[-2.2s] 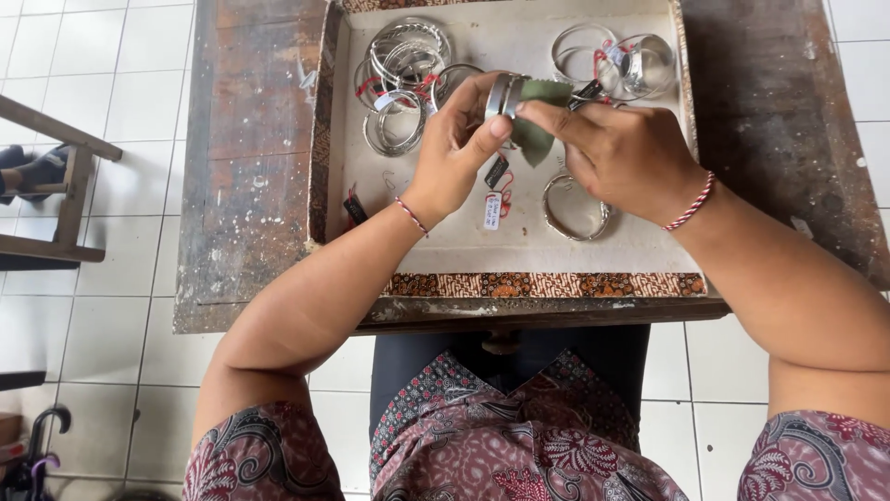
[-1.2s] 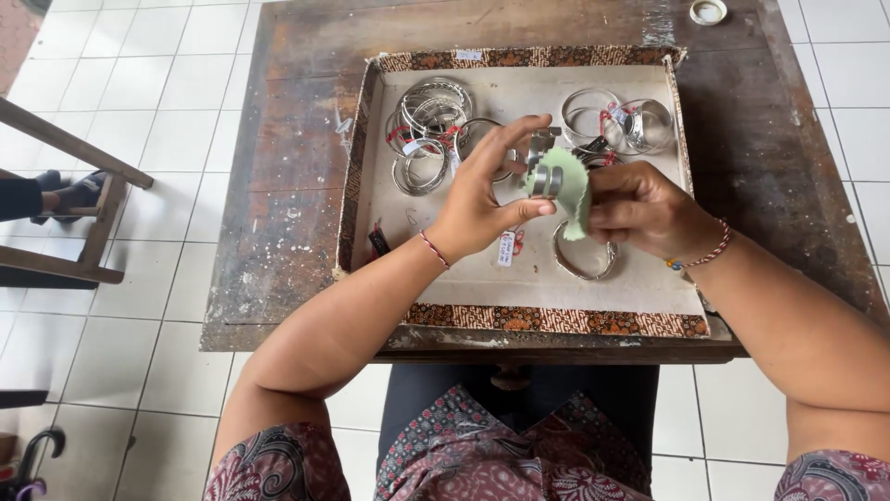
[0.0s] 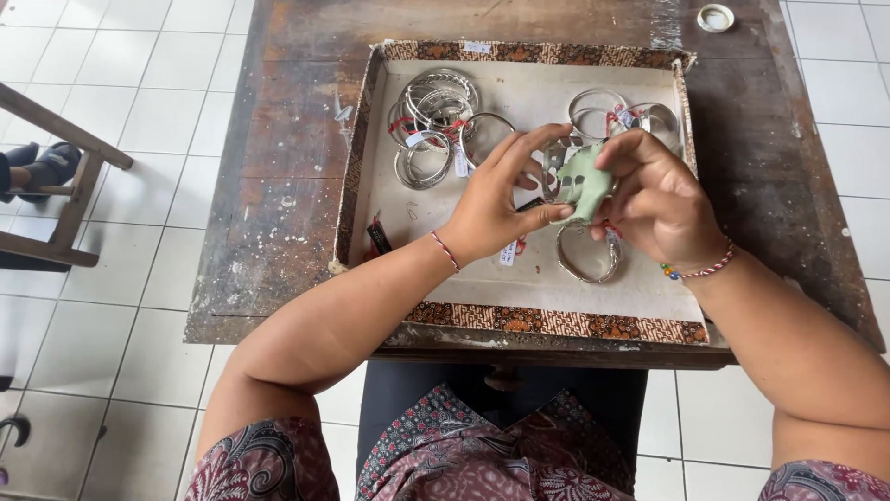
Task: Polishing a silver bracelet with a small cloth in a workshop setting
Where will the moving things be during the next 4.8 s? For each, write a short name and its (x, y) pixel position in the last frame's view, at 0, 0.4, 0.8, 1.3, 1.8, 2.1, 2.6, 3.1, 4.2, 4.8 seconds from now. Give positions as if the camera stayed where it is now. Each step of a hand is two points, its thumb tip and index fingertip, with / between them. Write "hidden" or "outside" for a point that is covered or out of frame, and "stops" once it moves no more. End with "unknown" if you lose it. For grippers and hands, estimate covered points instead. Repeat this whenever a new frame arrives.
green polishing cloth: (585, 182) (564, 211) (563, 204) (567, 208) (570, 207) (567, 208) (574, 204) (595, 163) (561, 205) (572, 184)
left hand: (574, 208)/(561, 125) (548, 201)/(576, 131) (565, 200)/(575, 134) (576, 209)/(578, 140) (571, 211)/(576, 144) (562, 205)/(561, 128) (564, 216)/(581, 145) (568, 210)/(578, 137) (568, 221)/(571, 133) (546, 179)/(569, 151)
right hand: (614, 212)/(603, 166) (573, 201)/(577, 198) (577, 185)/(571, 191) (574, 190)/(582, 203) (577, 186)/(584, 200) (566, 202)/(575, 196) (591, 177)/(591, 191) (608, 163)/(600, 147) (573, 203)/(579, 193) (584, 182)/(579, 195)

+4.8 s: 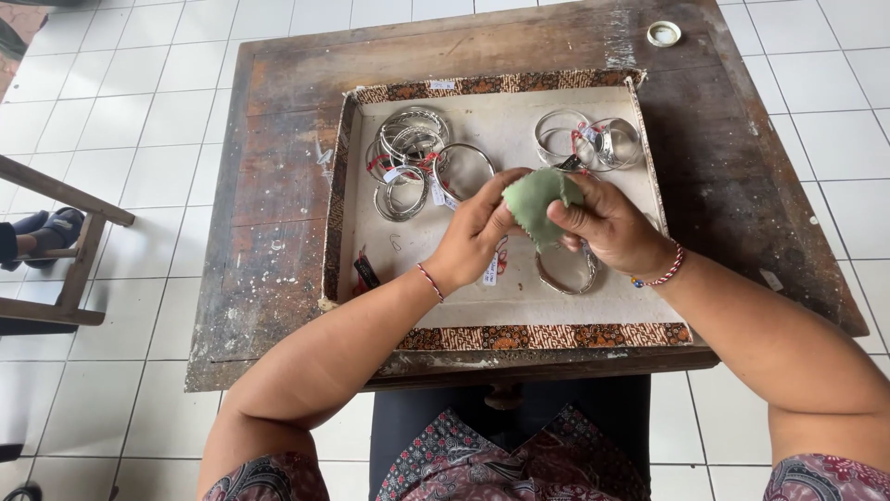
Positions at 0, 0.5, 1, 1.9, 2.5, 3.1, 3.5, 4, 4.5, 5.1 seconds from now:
green polishing cloth: (540, 203) (530, 219) (531, 223) (561, 196) (549, 214) (542, 217) (542, 212) (535, 216) (549, 225) (545, 235)
left hand: (512, 201)/(532, 172) (524, 201)/(537, 181) (514, 195)/(532, 179) (506, 187)/(523, 173) (511, 188)/(514, 165) (525, 199)/(524, 168) (524, 205)/(520, 174) (524, 202)/(512, 162) (539, 218)/(527, 180) (509, 208)/(535, 177)
right hand: (550, 200)/(547, 212) (534, 225)/(555, 234) (542, 223)/(546, 227) (562, 186)/(564, 168) (580, 214)/(574, 194) (538, 211)/(576, 175) (540, 205)/(589, 180) (539, 200)/(554, 190) (549, 202)/(548, 214) (548, 215)/(555, 221)

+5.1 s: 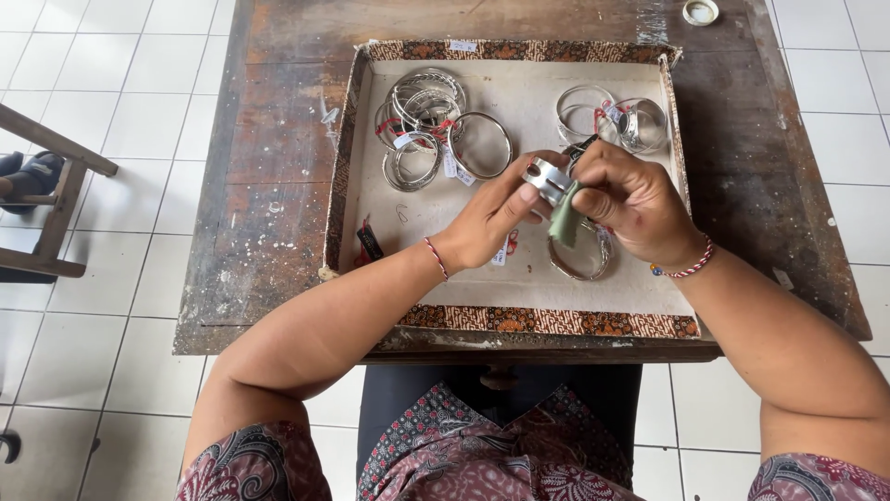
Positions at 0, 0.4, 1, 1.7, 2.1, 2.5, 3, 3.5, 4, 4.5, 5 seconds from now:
left hand: (534, 186)/(560, 154) (551, 189)/(556, 157) (545, 182)/(553, 158) (539, 174)/(544, 159) (547, 195)/(543, 180) (557, 198)/(554, 180) (553, 193)/(555, 172) (530, 176)/(546, 167) (535, 184)/(550, 187) (526, 174)/(549, 173) (524, 172)/(544, 176)
right hand: (572, 196)/(578, 203) (573, 184)/(576, 206) (570, 183)/(569, 204) (557, 193)/(549, 196) (565, 187)/(565, 196) (560, 197)/(567, 208) (558, 202)/(557, 207) (560, 195)/(571, 206) (561, 196)/(564, 218) (565, 196)/(568, 213) (555, 205)/(561, 214)

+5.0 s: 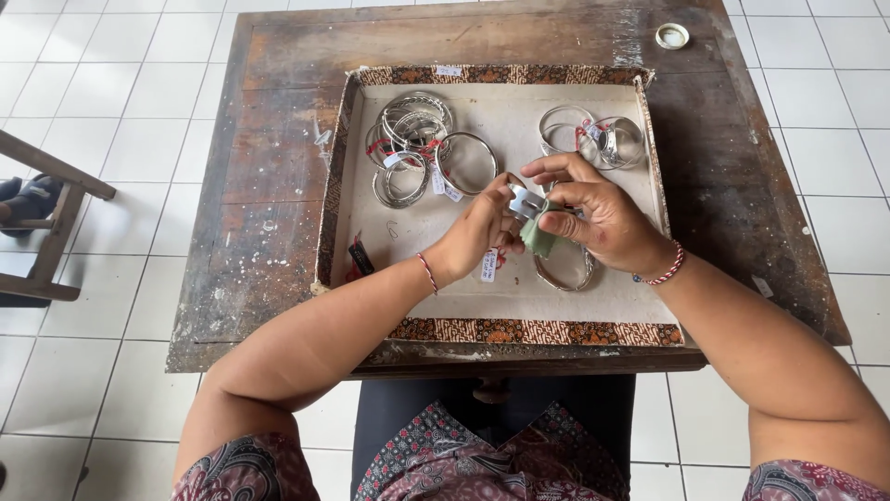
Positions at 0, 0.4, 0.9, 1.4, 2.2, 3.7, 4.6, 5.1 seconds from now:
green polishing cloth: (538, 234) (541, 234) (543, 231) (556, 233) (548, 230) (549, 233) (540, 220) (541, 214)
left hand: (508, 188)/(528, 192) (510, 191)/(530, 200) (533, 207)/(532, 193) (541, 225)/(537, 217) (534, 208)/(536, 207) (537, 228)/(528, 213) (523, 202)/(526, 211) (529, 193)/(536, 176)
right hand: (537, 219)/(544, 227) (541, 218)/(546, 230) (538, 215)/(551, 226) (551, 203)/(554, 228) (541, 212)/(539, 224) (545, 217)/(542, 229) (541, 217)/(540, 222) (538, 223)/(534, 218)

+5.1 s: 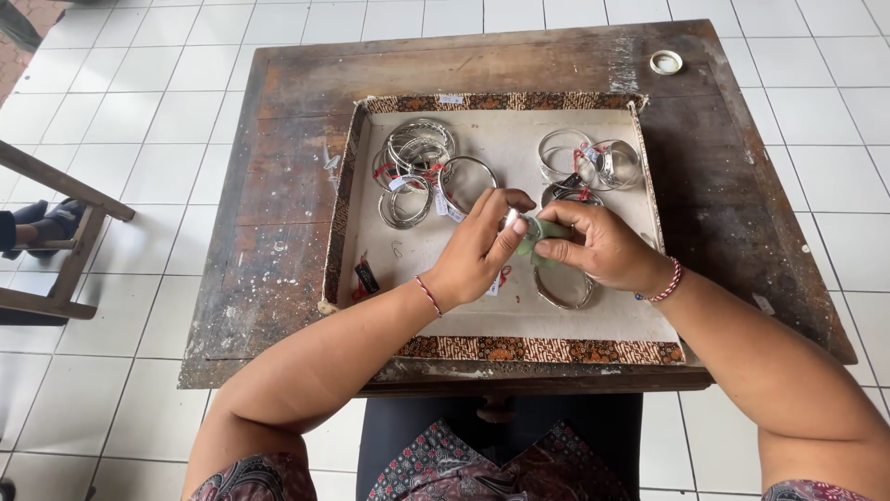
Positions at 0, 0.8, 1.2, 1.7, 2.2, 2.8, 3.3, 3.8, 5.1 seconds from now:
green polishing cloth: (538, 237) (542, 236) (541, 236) (544, 236) (549, 239) (551, 234) (553, 226) (551, 236) (553, 224)
left hand: (525, 216)/(532, 200) (525, 223)/(530, 209) (520, 216)/(533, 193) (512, 213)/(530, 190) (522, 221)/(539, 185) (536, 234)/(541, 187) (537, 233)/(528, 189) (535, 229)/(519, 191) (530, 218)/(519, 192)
right hand: (536, 245)/(532, 240) (542, 223)/(543, 244) (539, 230)/(541, 236) (542, 228)/(548, 238) (548, 226)/(559, 243) (552, 216)/(548, 241) (550, 221)/(552, 232) (540, 236)/(550, 241) (542, 221)/(544, 230)

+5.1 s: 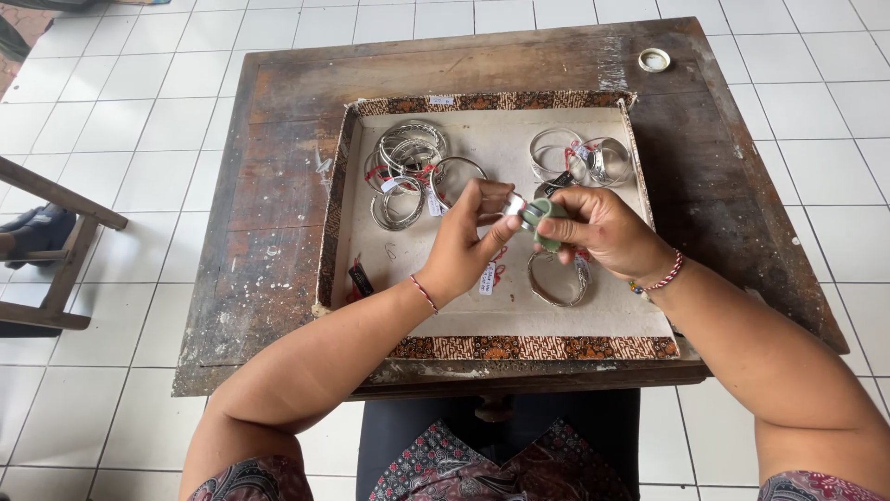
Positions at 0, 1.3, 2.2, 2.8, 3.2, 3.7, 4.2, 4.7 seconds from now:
left hand: (521, 217)/(510, 192) (510, 213)/(511, 188) (514, 216)/(508, 193) (500, 207)/(504, 197) (485, 196)/(501, 191) (512, 218)/(514, 195) (515, 222)/(516, 194) (503, 207)/(517, 195)
right hand: (534, 221)/(536, 229) (532, 231)/(545, 237) (534, 227)/(542, 230) (543, 214)/(542, 224) (531, 234)/(532, 229) (545, 226)/(547, 223) (528, 247)/(546, 241) (523, 248)/(544, 243)

